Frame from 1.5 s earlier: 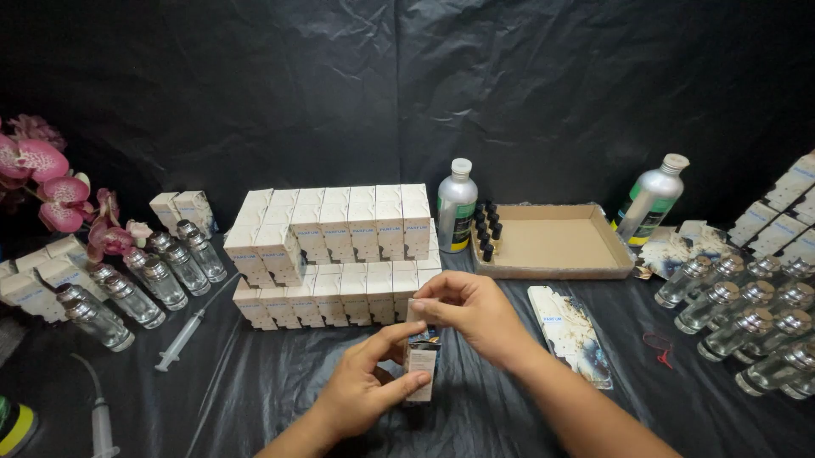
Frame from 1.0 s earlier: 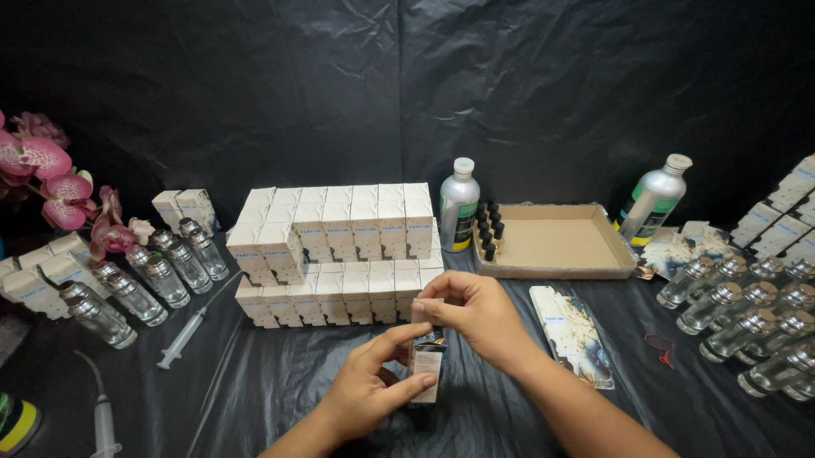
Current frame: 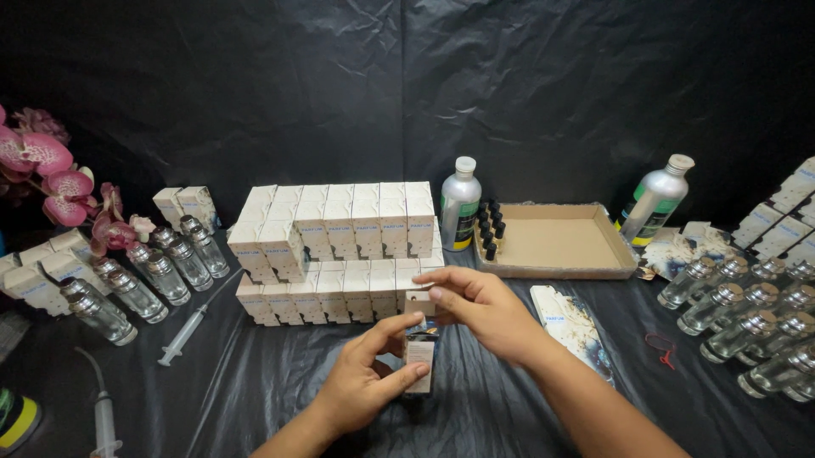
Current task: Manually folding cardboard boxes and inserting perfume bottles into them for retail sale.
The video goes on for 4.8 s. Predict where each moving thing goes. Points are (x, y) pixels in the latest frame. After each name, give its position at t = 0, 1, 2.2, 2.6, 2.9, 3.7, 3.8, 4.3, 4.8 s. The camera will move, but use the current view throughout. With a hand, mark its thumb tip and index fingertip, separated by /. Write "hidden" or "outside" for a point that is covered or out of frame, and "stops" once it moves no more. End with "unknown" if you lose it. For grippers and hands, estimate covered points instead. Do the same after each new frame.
small printed perfume carton: (419, 358) (415, 338) (416, 336) (418, 340) (415, 340) (410, 345) (410, 345) (409, 337) (395, 323)
small black-capped perfume bottle: (499, 234) (499, 234) (505, 219) (423, 294) (415, 313) hidden hidden hidden hidden
left hand: (423, 368)/(420, 319) (413, 353)/(391, 289) (416, 349)/(402, 300) (419, 360)/(404, 305) (417, 360)/(404, 305) (413, 357)/(409, 310) (415, 357)/(409, 309) (411, 352)/(393, 296) (397, 338)/(380, 276)
right hand: (432, 293)/(413, 283) (442, 291)/(433, 255) (507, 217)/(514, 210) (427, 286)/(436, 277) (412, 309)/(419, 297) (415, 309)/(418, 262) (420, 296)/(410, 279) (421, 300)/(413, 301) (402, 344)/(402, 275)

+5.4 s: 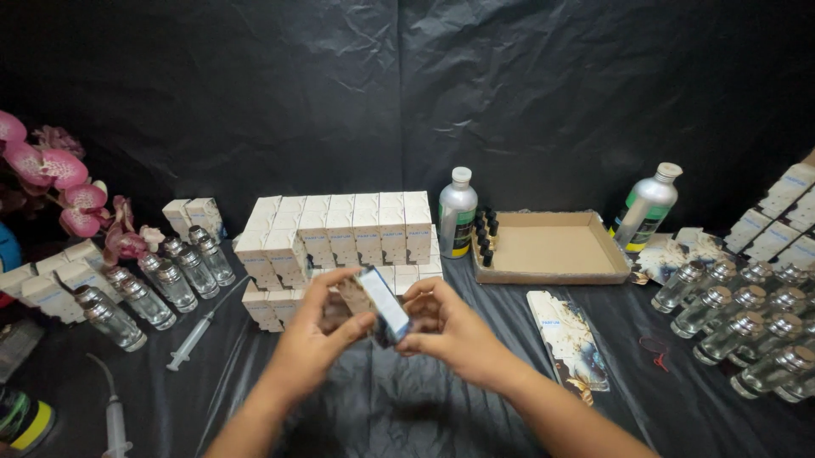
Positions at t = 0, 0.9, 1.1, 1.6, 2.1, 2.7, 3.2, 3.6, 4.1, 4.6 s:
small printed perfume carton: (383, 307) (312, 265) (312, 263) stops
small printed perfume carton: (568, 338) (568, 338) (568, 338) (568, 338) (568, 338) (554, 335) (511, 316) (388, 308) (363, 314) (375, 301)
left hand: (368, 320)/(359, 274) (312, 276)/(312, 249) (311, 272)/(314, 251) (317, 267)/(315, 239) (374, 315)/(373, 306) (413, 363)/(403, 362) (413, 361)/(409, 359) (398, 336)/(405, 334) (383, 325)/(395, 309) (407, 346)/(411, 340)
right hand: (400, 349)/(406, 301) (447, 321)/(450, 316) (465, 332)/(472, 323) (465, 338)/(470, 327) (522, 308)/(535, 298) (558, 329)/(569, 294) (547, 306)/(540, 292) (444, 309)/(449, 301) (419, 318)/(410, 312) (412, 310)/(436, 261)

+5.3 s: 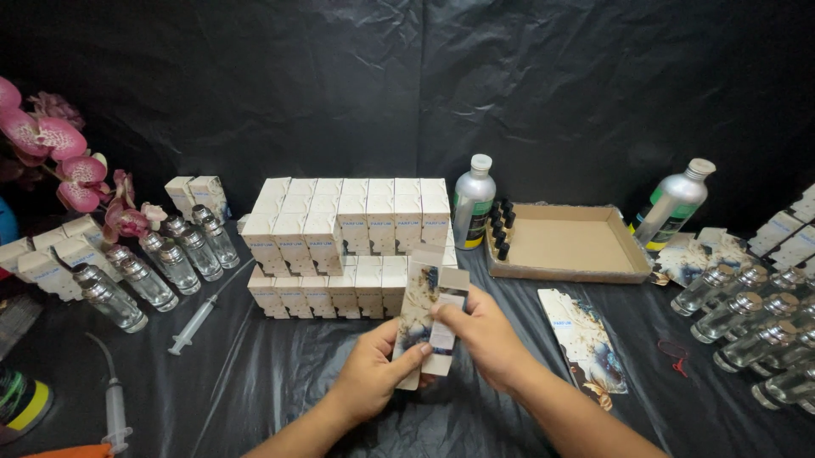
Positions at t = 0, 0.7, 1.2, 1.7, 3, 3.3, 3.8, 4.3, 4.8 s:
small printed perfume carton: (430, 319) (437, 325) (435, 317) (433, 318) (425, 300) (446, 326) (455, 342) (455, 341) (438, 336)
left hand: (428, 348)/(433, 336) (431, 352)/(435, 345) (425, 344)/(432, 326) (426, 345)/(428, 332) (389, 311)/(390, 307) (412, 330)/(406, 335) (416, 338)/(404, 346) (413, 332)/(404, 319) (416, 342)/(399, 302)
right hand: (436, 308)/(430, 300) (442, 303)/(441, 295) (424, 326)/(412, 311) (426, 322)/(416, 311) (435, 328)/(429, 291) (434, 329)/(421, 292) (434, 325)/(422, 289) (434, 303)/(432, 278) (436, 303)/(450, 250)

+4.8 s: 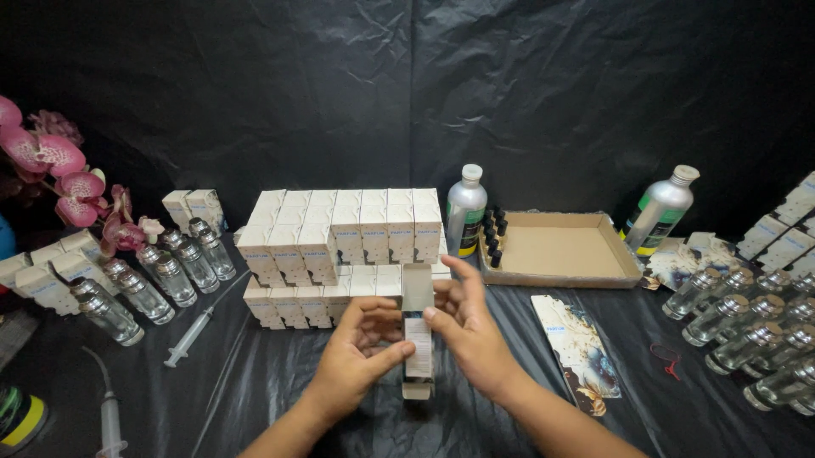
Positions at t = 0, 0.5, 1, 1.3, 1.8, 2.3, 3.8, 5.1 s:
small printed perfume carton: (418, 337) (413, 341) (416, 348) (414, 347) (422, 364) (435, 377) (433, 378) (426, 372)
left hand: (410, 350)/(393, 310) (409, 351)/(396, 293) (411, 359)/(402, 299) (410, 354)/(402, 297) (417, 368)/(418, 326) (428, 382)/(431, 340) (428, 383)/(431, 340) (421, 376)/(425, 332)
right hand: (428, 310)/(442, 258) (414, 327)/(417, 287) (419, 324)/(419, 293) (415, 332)/(407, 312) (427, 307)/(415, 288) (424, 309)/(428, 310) (427, 314)/(426, 314) (432, 307)/(417, 307)

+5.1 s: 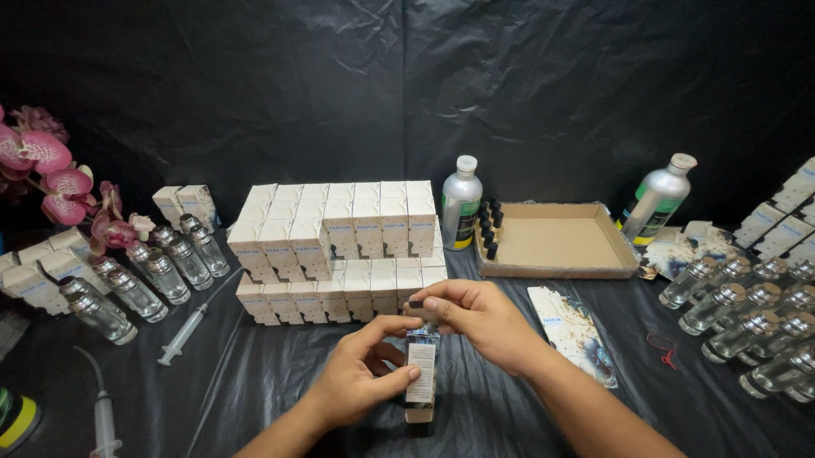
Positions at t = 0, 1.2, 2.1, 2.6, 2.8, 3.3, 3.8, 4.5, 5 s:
small printed perfume carton: (420, 368) (409, 348) (414, 335) (420, 357) (426, 361) stops
left hand: (414, 372)/(419, 327) (403, 353)/(394, 299) (423, 375)/(393, 290) (422, 371)/(419, 318) (427, 379)/(425, 323) stops
right hand: (425, 302)/(410, 302) (418, 351)/(410, 298) (416, 329)/(415, 296) (430, 296)/(412, 291) (422, 304)/(419, 293) (428, 301)/(419, 296) (422, 304)/(419, 299) stops

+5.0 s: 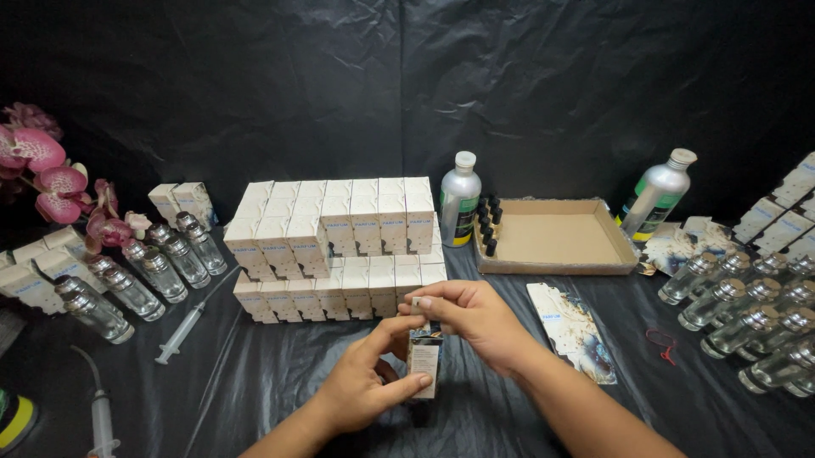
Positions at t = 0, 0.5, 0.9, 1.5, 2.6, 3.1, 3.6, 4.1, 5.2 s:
small printed perfume carton: (424, 364) (423, 364) (423, 363) (416, 357) (413, 340) (415, 343) (415, 339) (412, 338) (398, 335)
small black-capped perfume bottle: (494, 216) (494, 216) (494, 216) (494, 216) (494, 216) (494, 216) (495, 212) (469, 222) hidden
left hand: (425, 380)/(424, 323) (425, 379)/(423, 324) (425, 378)/(421, 323) (419, 372)/(415, 316) (414, 357)/(397, 294) (415, 360)/(408, 316) (415, 354)/(410, 312) (412, 352)/(404, 312) (399, 345)/(387, 286)
right hand: (419, 299)/(405, 301) (415, 300)/(408, 301) (416, 297)/(410, 299) (427, 294)/(404, 293) (444, 285)/(437, 245) (509, 245)/(503, 230) (492, 216)/(498, 203) (477, 210)/(486, 207) (400, 322)/(401, 309)

